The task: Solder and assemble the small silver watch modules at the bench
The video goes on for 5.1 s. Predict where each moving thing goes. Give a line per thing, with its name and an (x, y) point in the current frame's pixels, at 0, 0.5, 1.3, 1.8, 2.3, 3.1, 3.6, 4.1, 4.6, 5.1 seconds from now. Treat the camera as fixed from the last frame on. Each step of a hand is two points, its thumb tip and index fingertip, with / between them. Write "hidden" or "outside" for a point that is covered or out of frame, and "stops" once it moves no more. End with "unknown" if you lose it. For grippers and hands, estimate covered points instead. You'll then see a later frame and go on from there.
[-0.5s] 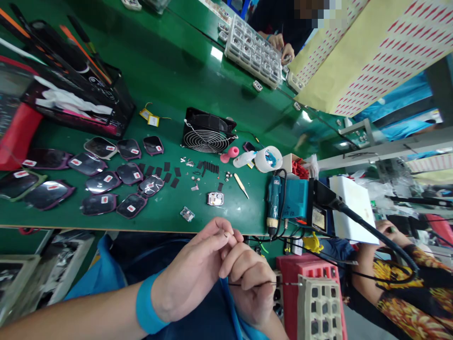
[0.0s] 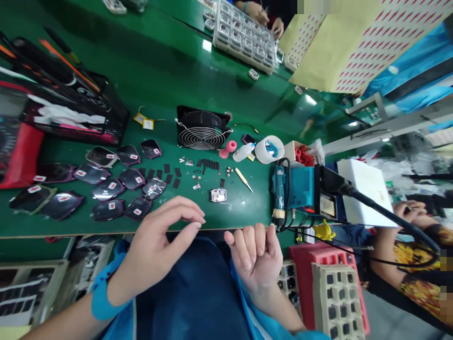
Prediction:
black tweezers: (260, 252) (255, 263) (254, 265) (253, 260) (252, 255) (253, 253) (253, 247) (252, 253) (252, 246) (249, 232)
left hand: (197, 221)/(202, 228) (214, 233)/(219, 245) (212, 233)/(215, 245) (209, 235)/(219, 240) (212, 235)/(220, 242) (204, 233)/(213, 238) (209, 239)/(216, 243) (216, 250)/(225, 256) (220, 255)/(229, 260) (202, 235)/(206, 240)
right hand: (271, 222)/(262, 256) (271, 234)/(258, 266) (272, 241)/(255, 274) (269, 238)/(253, 270) (266, 229)/(255, 264) (263, 227)/(255, 263) (263, 223)/(255, 255) (264, 230)/(253, 262) (262, 226)/(254, 257) (249, 231)/(238, 253)

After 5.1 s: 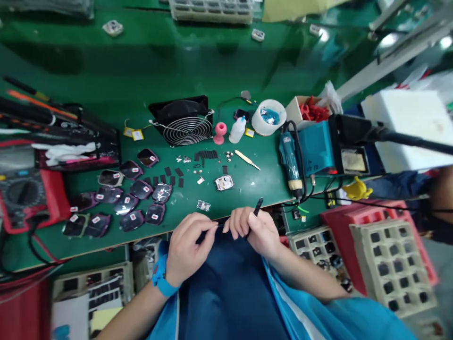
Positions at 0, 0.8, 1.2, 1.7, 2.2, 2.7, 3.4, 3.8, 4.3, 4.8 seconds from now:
black tweezers: (255, 214) (261, 190) (263, 201) (263, 201) (263, 195) (262, 196) (260, 193) (260, 177) (260, 193) (258, 196)
left hand: (212, 226)/(217, 230) (194, 210)/(203, 207) (190, 217)/(199, 218) (191, 215)/(200, 216) (191, 211)/(196, 208) (191, 209)/(195, 203) (193, 205)/(198, 202) (193, 205)/(197, 201) (193, 209)/(198, 209) (198, 212)/(202, 212)
right hand: (253, 214)/(248, 237) (258, 188)/(244, 192) (251, 201)/(245, 202) (244, 203)/(243, 203) (244, 197)/(245, 200) (246, 199)/(246, 200) (243, 195)/(244, 199) (246, 178)/(247, 182) (242, 195)/(240, 196) (244, 197)/(243, 197)

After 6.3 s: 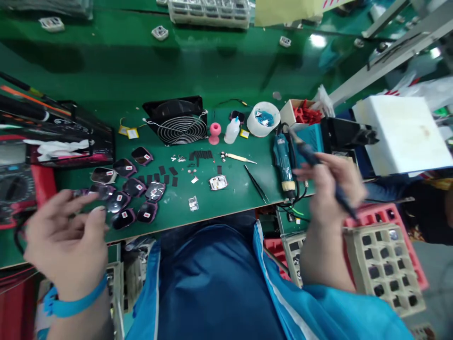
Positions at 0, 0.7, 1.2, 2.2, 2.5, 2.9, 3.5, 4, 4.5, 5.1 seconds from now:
dark blue soldering iron: (315, 162) (231, 207) (219, 215) (248, 218) (244, 219) stops
thin solder wire: hidden hidden (195, 233) (193, 214) stops
left hand: (105, 204)/(99, 194) (212, 240)/(217, 245) (186, 247)/(186, 244) (190, 214)/(188, 218) (192, 214)/(192, 217) (193, 214)/(193, 218) (193, 214)/(191, 220) stops
right hand: (301, 165)/(302, 153) (223, 234)/(214, 214) (212, 231)/(212, 237) (238, 222)/(241, 214) (232, 222)/(236, 217) (231, 224)/(232, 217) stops

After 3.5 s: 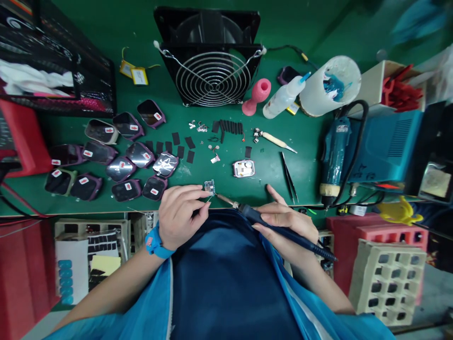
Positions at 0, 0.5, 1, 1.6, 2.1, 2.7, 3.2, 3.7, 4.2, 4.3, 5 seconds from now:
dark blue soldering iron: (266, 221) (266, 222) (266, 221) (265, 221) (269, 221) (267, 220) (268, 220) (268, 220) (290, 204) (321, 183) (365, 188)
right hand: (255, 226)/(262, 226) (255, 225)/(262, 224) (255, 225)/(261, 223) (254, 226)/(261, 225) (256, 223)/(264, 221) (254, 223)/(262, 221) (255, 223)/(263, 221) (255, 223)/(264, 221) (285, 207)/(297, 206) (330, 186)/(331, 184) (345, 185)/(372, 179)

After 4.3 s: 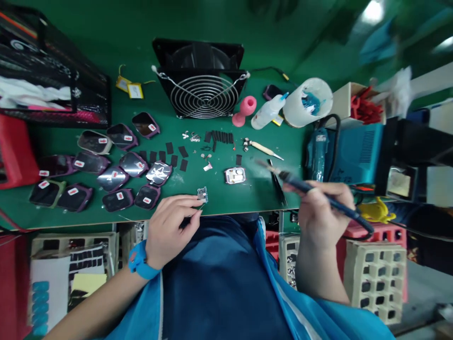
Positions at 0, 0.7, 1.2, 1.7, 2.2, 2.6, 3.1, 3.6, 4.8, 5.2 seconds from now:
dark blue soldering iron: (304, 187) (341, 191) (263, 226) (257, 223) (256, 223) (256, 222) (263, 220) (256, 220) (261, 209) (258, 216)
left hand: (198, 209)/(200, 216) (198, 208)/(199, 212) (200, 204)/(202, 209) (201, 206)/(202, 211) (203, 206)/(203, 210) (201, 205)/(201, 210) (199, 205)/(199, 211) (200, 204)/(200, 211) (194, 214)/(195, 220) (200, 205)/(202, 198)
right hand: (312, 190)/(313, 188) (324, 188)/(346, 183) (252, 229)/(262, 229) (246, 226)/(254, 225) (246, 225)/(254, 225) (247, 224)/(255, 225) (253, 222)/(263, 222) (248, 222)/(257, 225) (256, 229)/(256, 212) (248, 239)/(240, 239)

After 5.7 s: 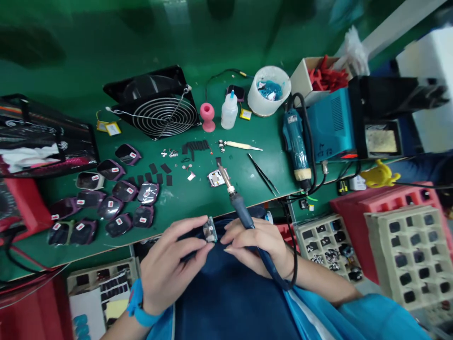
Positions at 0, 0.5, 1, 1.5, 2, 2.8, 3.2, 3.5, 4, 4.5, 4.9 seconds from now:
small silver circuit board: (210, 230) (216, 238) (216, 239) (215, 240) (214, 241) (212, 242) (215, 241) (196, 205) stops
dark blue soldering iron: (243, 213) (243, 211) (240, 213) (239, 212) (238, 212) (237, 212) (238, 211) (248, 210) (254, 222) (248, 221) (247, 222)
left hand: (206, 238)/(206, 242) (214, 252)/(208, 268) (213, 254)/(204, 269) (212, 254)/(206, 270) (212, 255)/(207, 266) (212, 257)/(204, 267) (213, 255)/(208, 270) (196, 216)/(201, 213) stops
right hand: (229, 251)/(232, 253) (225, 252)/(238, 253) (225, 258)/(236, 257) (226, 258)/(234, 258) (225, 257)/(234, 258) (226, 258)/(233, 258) (225, 253)/(231, 255) (247, 249)/(233, 228) (248, 228)/(250, 221) (240, 228)/(242, 226) (238, 228)/(241, 226)

